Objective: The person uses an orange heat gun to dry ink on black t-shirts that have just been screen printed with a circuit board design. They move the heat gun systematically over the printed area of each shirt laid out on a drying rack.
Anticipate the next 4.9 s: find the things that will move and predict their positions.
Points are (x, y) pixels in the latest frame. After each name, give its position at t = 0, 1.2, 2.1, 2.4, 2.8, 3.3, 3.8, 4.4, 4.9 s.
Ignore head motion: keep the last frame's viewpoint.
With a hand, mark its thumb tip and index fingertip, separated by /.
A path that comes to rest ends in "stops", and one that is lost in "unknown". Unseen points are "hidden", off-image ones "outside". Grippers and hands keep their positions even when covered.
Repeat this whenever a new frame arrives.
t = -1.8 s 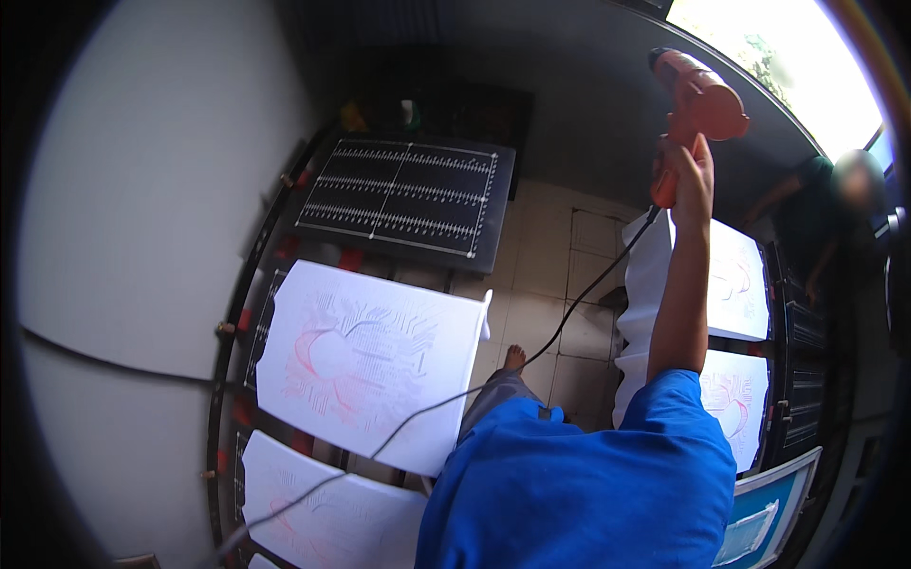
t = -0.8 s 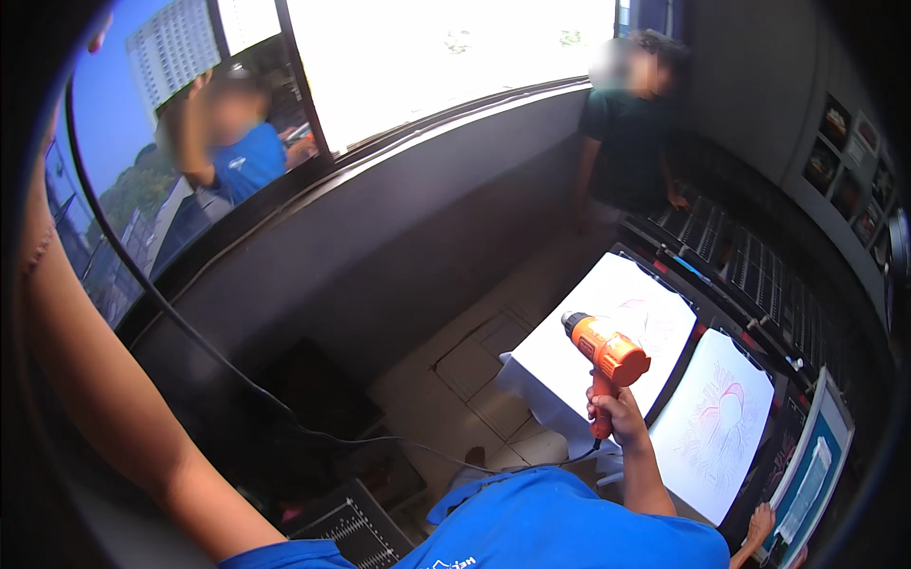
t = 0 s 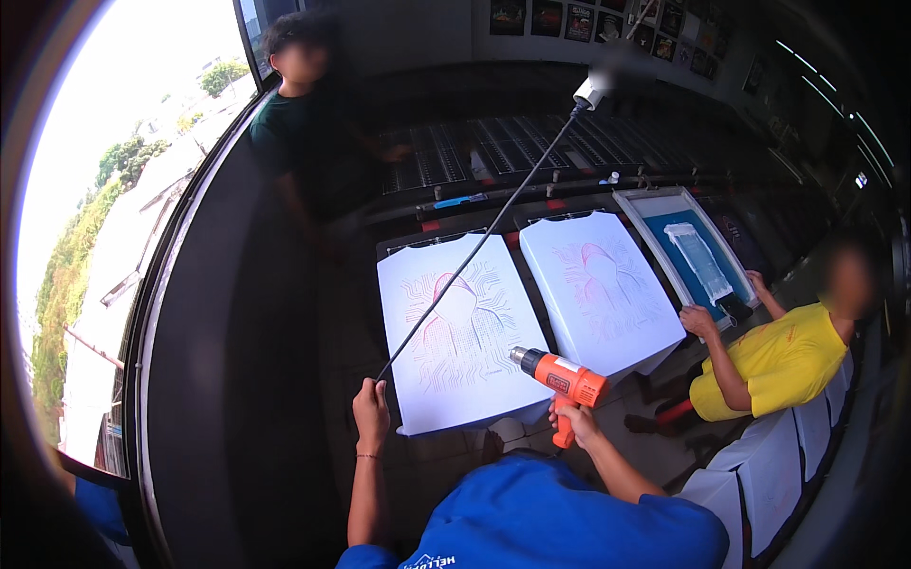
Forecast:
orange heat gun: (568, 381) (574, 363) (581, 357) (583, 355) (580, 355) (582, 355) (580, 353) (555, 327) (570, 344)
black power cord with white socket: (487, 235) (519, 268) (517, 275) (524, 286) (524, 285) (523, 282) (524, 281) (526, 242) (515, 256)
left hand: (381, 380)/(376, 393) (396, 404)/(392, 398) (407, 400)/(400, 392) (408, 403)/(406, 396) (409, 403)/(404, 396) (410, 404)/(403, 394) (413, 406)/(409, 400) (370, 327)/(370, 319) (361, 312)/(364, 305)
right hand: (557, 406)/(554, 399) (557, 384)/(559, 379) (567, 374)/(565, 373) (568, 375)/(566, 374) (567, 374)/(565, 374) (568, 375)/(565, 374) (565, 373)/(563, 372) (558, 360)/(544, 362) (562, 363)/(547, 366)

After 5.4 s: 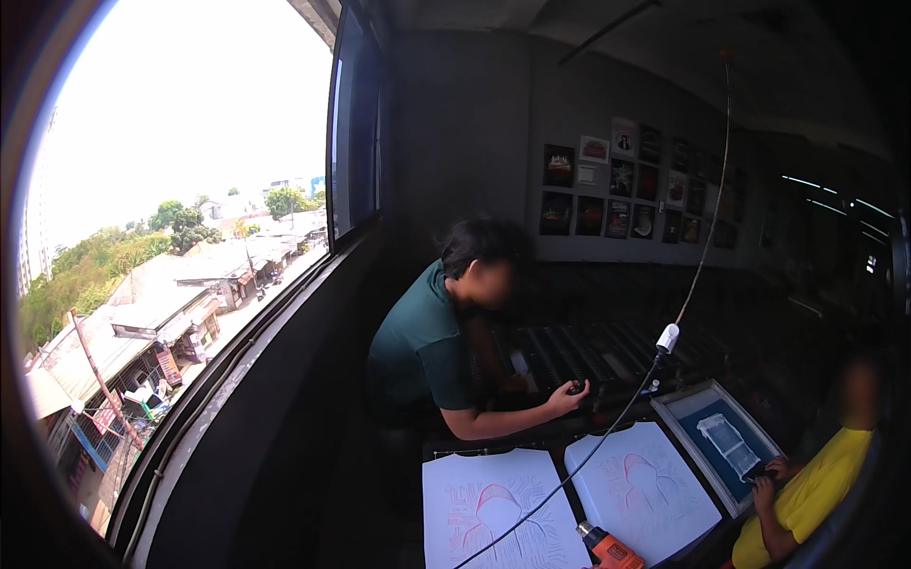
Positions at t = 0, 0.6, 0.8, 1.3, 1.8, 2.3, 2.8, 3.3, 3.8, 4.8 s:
orange heat gun: (613, 551) (613, 553) (611, 552) (606, 554) (604, 562) stops
black power cord with white socket: (571, 477) (582, 468) (572, 466) (571, 475) (558, 472) (540, 482) (527, 473) (532, 477) (530, 473) (522, 466)
left hand: (439, 516)/(439, 511) (448, 516)/(449, 513) (446, 519)/(447, 516) (448, 525)/(450, 524) (449, 554)/(451, 552) outside outside stops
right hand: (597, 565)/outside (597, 567)/outside outside (589, 568)/outside outside stops

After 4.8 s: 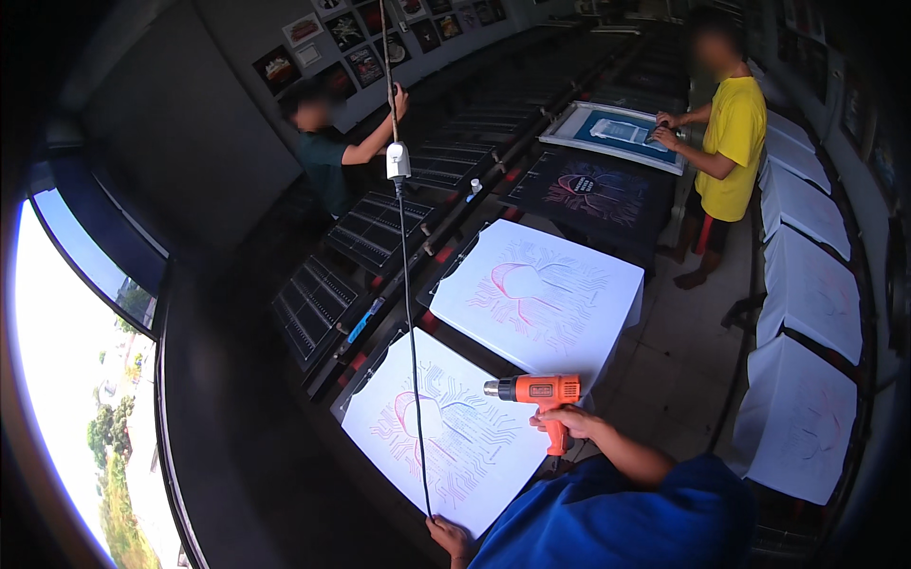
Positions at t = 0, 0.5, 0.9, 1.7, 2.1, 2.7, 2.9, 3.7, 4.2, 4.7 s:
orange heat gun: (545, 393) (544, 392) (545, 392) (544, 391) (541, 391) (547, 387) (552, 388) (668, 333) (722, 276) (700, 196)
black power cord with white socket: (413, 349) (414, 347) (410, 349) (413, 349) (413, 348) (425, 349) (431, 351) (413, 361) (518, 279) (526, 249)
left hand: (441, 517)/(445, 517) (441, 522)/(437, 523) (442, 521)/(439, 521) (441, 519)/(443, 519) (442, 520)/(438, 521) (448, 511)/(449, 509) (448, 509)/(448, 506) (449, 530)/(442, 523) (531, 437)/(532, 432) (543, 358)/(539, 356)
right hand: (541, 416)/(536, 412) (541, 416)/(534, 413) (541, 415)/(535, 413) (541, 415)/(535, 412) (537, 415)/(533, 414) (542, 411)/(537, 409) (546, 411)/(541, 411) (667, 358)/(659, 354) (719, 296)/(713, 291) (709, 213)/(707, 212)

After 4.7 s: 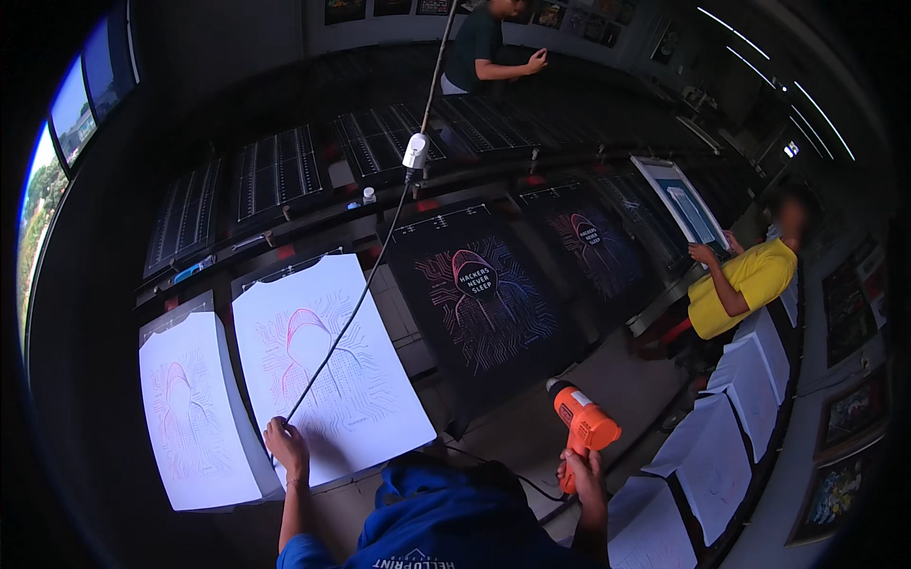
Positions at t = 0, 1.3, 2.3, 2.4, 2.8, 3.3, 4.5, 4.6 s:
orange heat gun: (584, 421) (480, 240) (474, 242) (475, 241) (481, 240) (490, 239) (502, 241) (502, 242)
black power cord with white socket: (357, 306) (274, 382) (286, 376) (285, 378) (315, 387) (290, 375) (310, 386) (310, 386)
left hand: (286, 428)/(284, 423) (311, 457)/(294, 468) stops
right hand: (568, 452)/(573, 443) (500, 263)/(497, 265) (494, 267)/(491, 270) (495, 263)/(492, 266) (500, 262)/(498, 265) (510, 262)/(505, 265) (522, 263)/(518, 267) (521, 263)/(517, 267)

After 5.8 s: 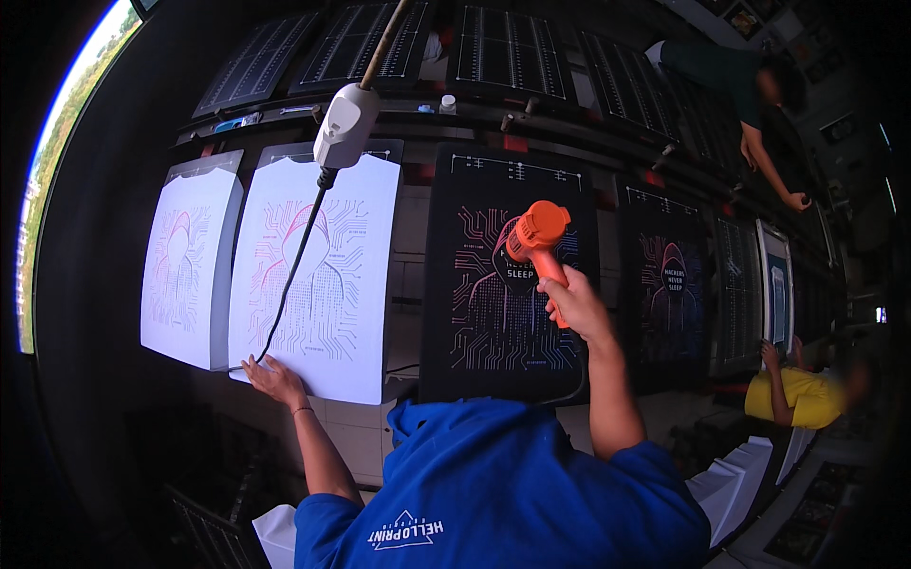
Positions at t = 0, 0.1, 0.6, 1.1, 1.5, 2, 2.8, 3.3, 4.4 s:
orange heat gun: (537, 236) (536, 239) (540, 249) (542, 249) (550, 252) (561, 254) (558, 258) (539, 240) (553, 235)
black power cord with white socket: (292, 275) (288, 269) (297, 281) (293, 276) (290, 273) (286, 268) (292, 275) (300, 275) (248, 275)
right hand: (544, 281)/(540, 278) (546, 283)/(542, 282) (547, 296)/(545, 294) (550, 296)/(548, 293) (558, 297)/(555, 292) (569, 300)/(563, 294) (564, 304)/(560, 296) (545, 287)/(542, 285) (551, 279)/(548, 280)

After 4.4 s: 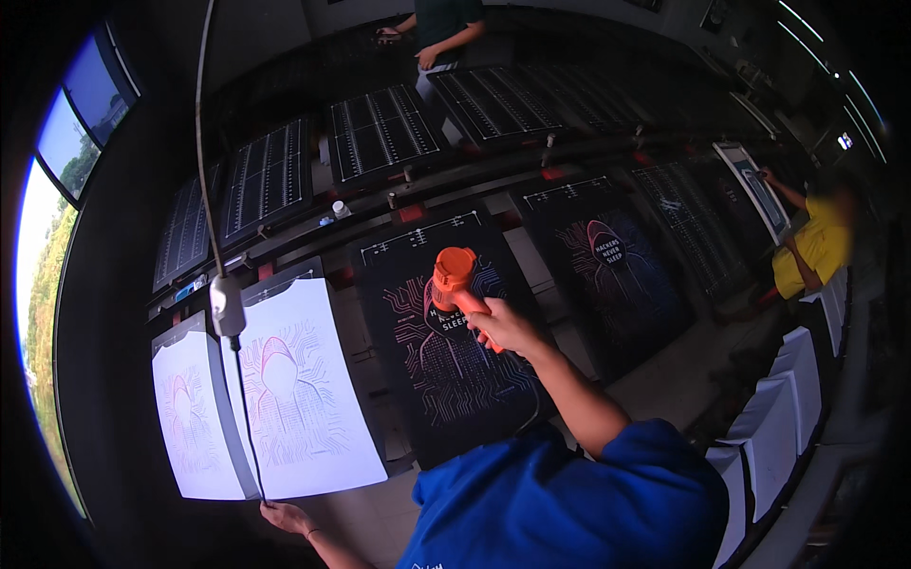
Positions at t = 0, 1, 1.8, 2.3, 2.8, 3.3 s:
orange heat gun: (454, 280) (638, 218) (622, 215) stops
black power cord with white socket: (246, 413) (396, 373) (541, 303) stops
left hand: (267, 502)/(264, 504) (458, 461)/(451, 466) (791, 277)/(783, 275) (765, 275)/(764, 276) (520, 331)/(501, 321) (442, 327)/(413, 334)
right hand: (468, 317)/(471, 318) (653, 245)/(646, 249) (641, 240)/(635, 243) (641, 242)/(632, 244) (644, 243)/(638, 247) (648, 239)/(641, 242)

